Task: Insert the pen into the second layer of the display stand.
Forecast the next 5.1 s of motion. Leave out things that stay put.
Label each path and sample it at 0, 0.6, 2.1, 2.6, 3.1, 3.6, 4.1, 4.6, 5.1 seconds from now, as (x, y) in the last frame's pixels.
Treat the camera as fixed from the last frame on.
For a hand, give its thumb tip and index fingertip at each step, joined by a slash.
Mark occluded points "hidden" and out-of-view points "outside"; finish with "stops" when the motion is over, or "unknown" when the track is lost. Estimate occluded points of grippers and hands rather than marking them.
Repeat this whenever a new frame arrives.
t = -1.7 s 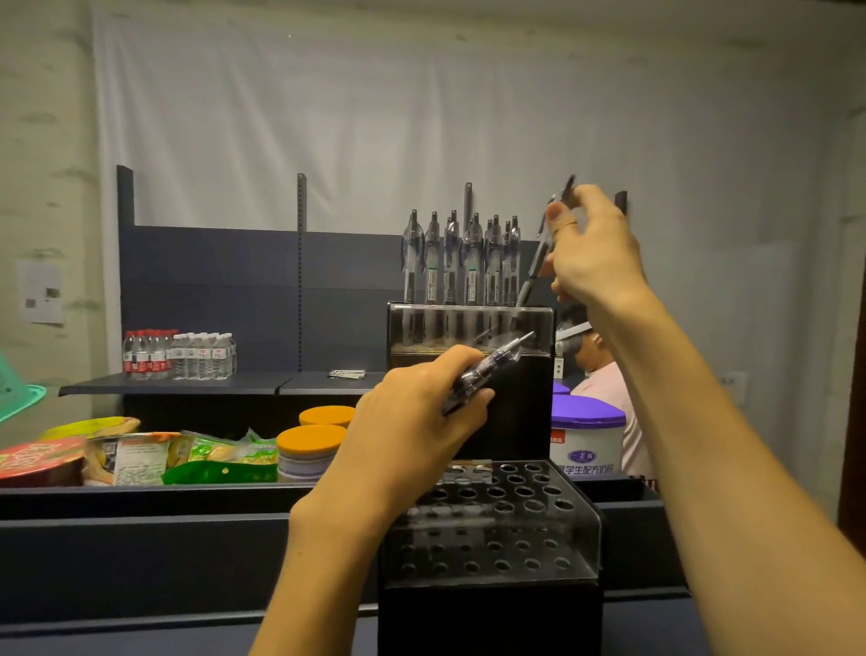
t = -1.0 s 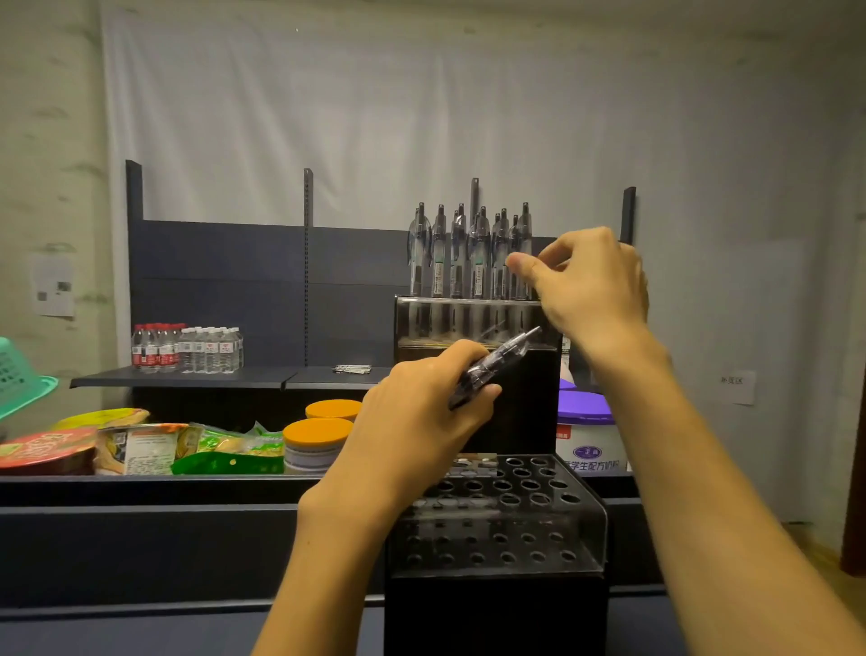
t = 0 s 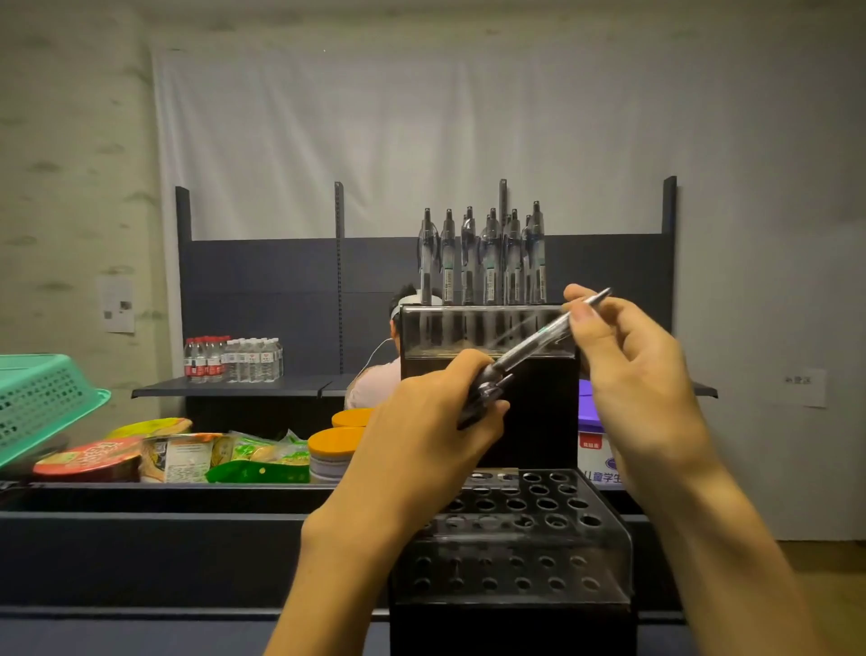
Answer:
clear black gel pen: (539, 338) (617, 294) (520, 255) (520, 255) (520, 255) (520, 255) (520, 255) hidden hidden
clear black gel pen: hidden hidden hidden hidden (489, 378) (488, 368) (521, 324) (559, 222) (507, 240)
small bunch of gel pens: (483, 395) (499, 397) (495, 397) (487, 391) (475, 388) (471, 381) (436, 376) (453, 357) (458, 360)
left hand: (515, 406)/(509, 375) (510, 401)/(504, 375) (510, 403)/(505, 387) (510, 392)/(503, 382) (511, 406)/(493, 383) (512, 403)/(493, 381) (499, 383)/(459, 371) (445, 365)/(467, 367) (457, 365)/(473, 375)
right hand: (571, 304)/(553, 307) (699, 256)/(693, 255) (519, 243)/(537, 256) (516, 345)/(498, 352) (488, 394)/(486, 394) (477, 380)/(468, 390) (587, 263)/(564, 275) (594, 156)/(597, 168) (491, 188)/(512, 195)

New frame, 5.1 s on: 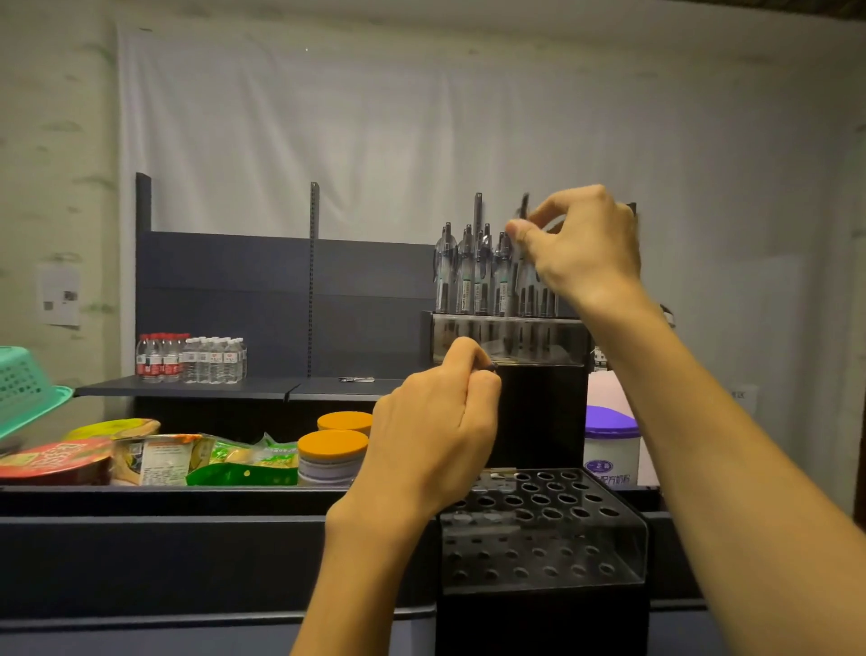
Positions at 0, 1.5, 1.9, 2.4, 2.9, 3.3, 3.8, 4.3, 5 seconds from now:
clear black gel pen: hidden (508, 361) (528, 362) (521, 348) (581, 276) (531, 236) (499, 257) (491, 270) hidden
clear black gel pen: hidden hidden hidden (491, 314) (461, 324) (460, 339) (466, 343) (468, 339) (473, 373)
small bunch of gel pens: (487, 365) (500, 360) (508, 360) hidden hidden hidden hidden hidden hidden
left hand: (489, 371)/(497, 380) (525, 373)/(526, 350) (541, 377)/(533, 356) (515, 328)/(519, 336) (476, 327)/(476, 344) (474, 340)/(474, 354) (479, 344)/(483, 355) (485, 344)/(486, 356) (495, 375)/(481, 379)
right hand: (510, 210)/(526, 217) (521, 345)/(512, 373) (533, 358)/(517, 367) (547, 319)/(530, 332) (659, 223)/(648, 233) (572, 164)/(576, 171) (497, 198)/(505, 209) (476, 230)/(492, 234) (477, 338)/(483, 348)

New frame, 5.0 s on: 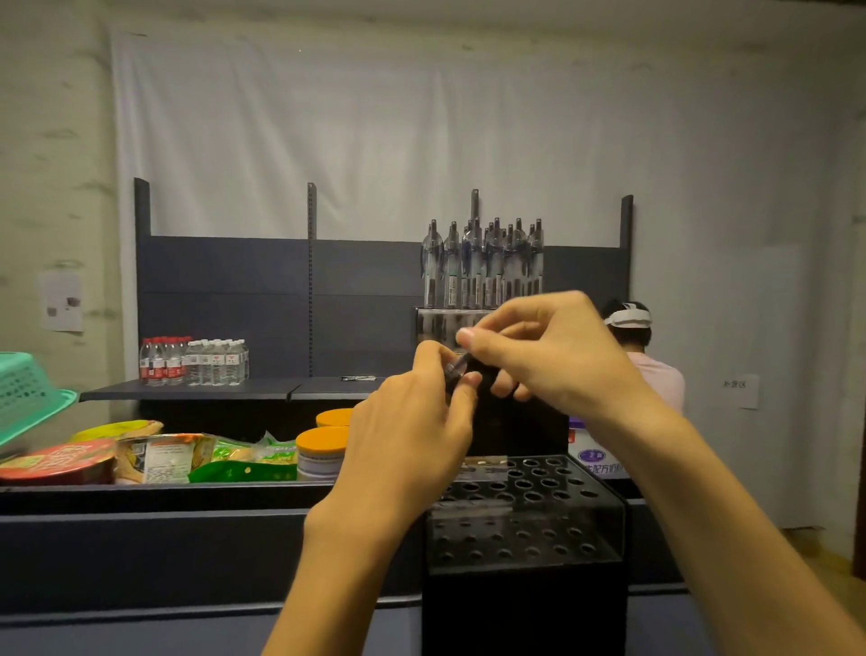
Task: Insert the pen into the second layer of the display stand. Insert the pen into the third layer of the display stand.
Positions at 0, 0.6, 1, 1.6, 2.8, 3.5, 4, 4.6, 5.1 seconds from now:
clear black gel pen: (457, 365) (444, 387) (489, 300) (492, 242) hidden hidden hidden hidden hidden
left hand: (478, 366)/(465, 370) (457, 391)/(451, 378) (376, 416)/(376, 388) (390, 410)/(387, 393) (348, 449)/(338, 437) outside outside outside outside
right hand: (460, 331)/(467, 341) (445, 359)/(433, 368) (563, 241)/(556, 252) (530, 165)/(525, 169) (347, 295)/(367, 296) outside outside outside outside

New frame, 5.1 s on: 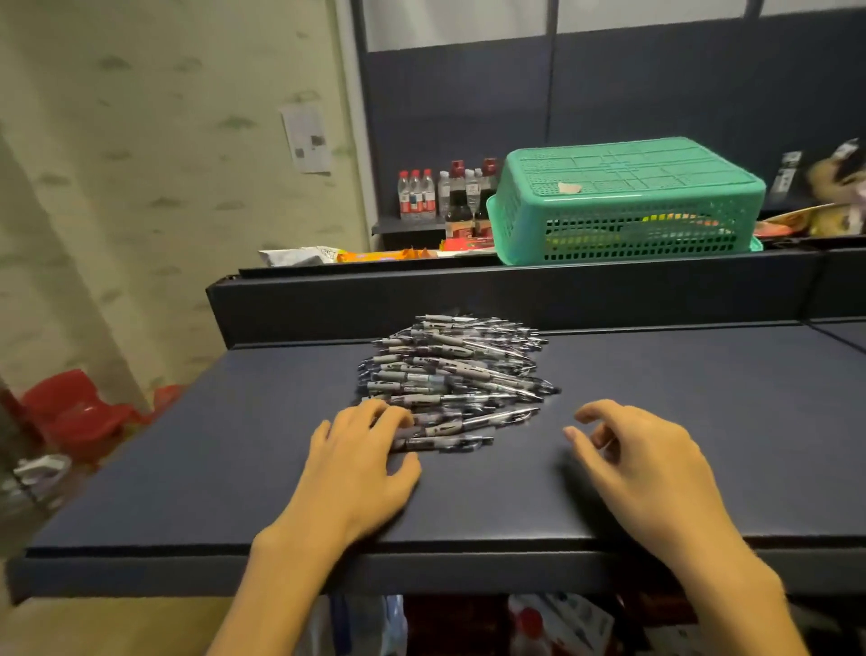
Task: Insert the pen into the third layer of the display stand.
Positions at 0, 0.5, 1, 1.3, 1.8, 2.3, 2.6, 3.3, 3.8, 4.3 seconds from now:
large bunch of gel pens: (440, 430) (440, 430) (440, 430) (499, 435) (487, 424) (444, 426) (437, 407) (436, 399) (448, 406) (455, 410)
left hand: (416, 449)/(415, 420) (460, 441)/(462, 414) (453, 442)/(446, 440) (510, 443)/(505, 441) (471, 432)/(488, 409) (435, 422)/(438, 392) (434, 411)/(438, 358) (422, 407)/(418, 373) (435, 426)/(412, 400) (436, 441)/(423, 413)
right hand: (565, 428)/(571, 419) (607, 440)/(610, 435) (631, 436)/(634, 434) (600, 436)/(604, 433) (573, 415)/(579, 416) (545, 393)/(547, 395) (551, 391)/(552, 397) (555, 390)/(558, 398) (560, 395)/(562, 401) (567, 403)/(570, 411)

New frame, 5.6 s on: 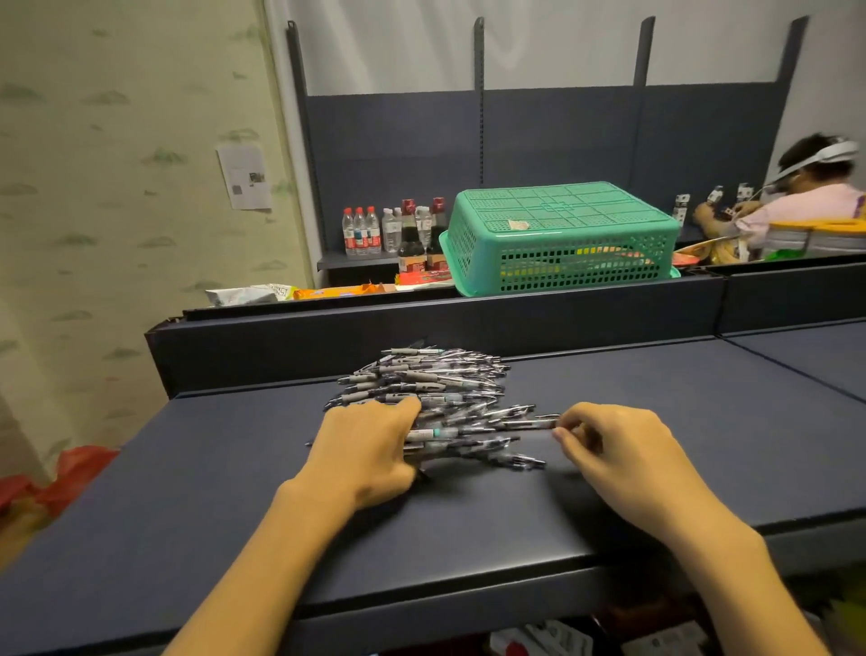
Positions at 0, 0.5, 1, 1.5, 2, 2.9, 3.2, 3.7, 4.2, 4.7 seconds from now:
large bunch of gel pens: (447, 433) (561, 390) outside outside outside outside outside outside outside outside
left hand: (424, 448)/(411, 419) (506, 430)/(518, 390) (820, 399)/(841, 383) outside outside outside outside outside outside outside
right hand: (552, 427)/(555, 431) (707, 405)/(704, 407) outside outside outside outside outside outside outside outside

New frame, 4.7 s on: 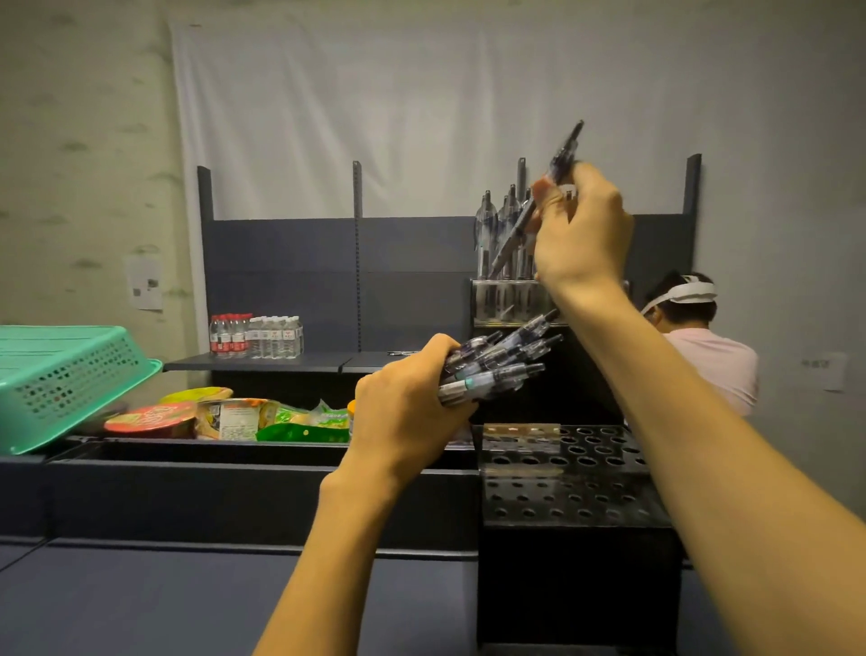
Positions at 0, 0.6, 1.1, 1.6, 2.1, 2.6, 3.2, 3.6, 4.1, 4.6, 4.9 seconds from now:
large bunch of gel pens: (484, 368) (481, 365) (491, 365) (500, 367) (530, 378) (524, 378) (520, 356) (510, 352) (526, 360) stops
clear black gel pen: (536, 199) (486, 230) stops
clear black gel pen: hidden hidden hidden hidden (567, 347) (555, 347) (557, 325) (662, 260) (680, 206) (646, 192) (627, 210)
left hand: (481, 387)/(458, 359) (482, 386)/(458, 355) (488, 390)/(465, 357) (494, 396)/(473, 359) (518, 398)/(506, 364) (505, 400)/(490, 365) (509, 377)/(484, 349) (485, 382)/(466, 356) (506, 389)/(487, 359) stops
right hand: (542, 171)/(539, 182) (467, 229)/(500, 231) (472, 243)/(499, 245) (543, 286)/(539, 307) (567, 341)/(553, 364) (556, 334)/(548, 362) (565, 303)/(541, 331) (725, 225)/(687, 248) (720, 160)/(710, 186) (666, 136)/(660, 161) (631, 165)/(627, 190)

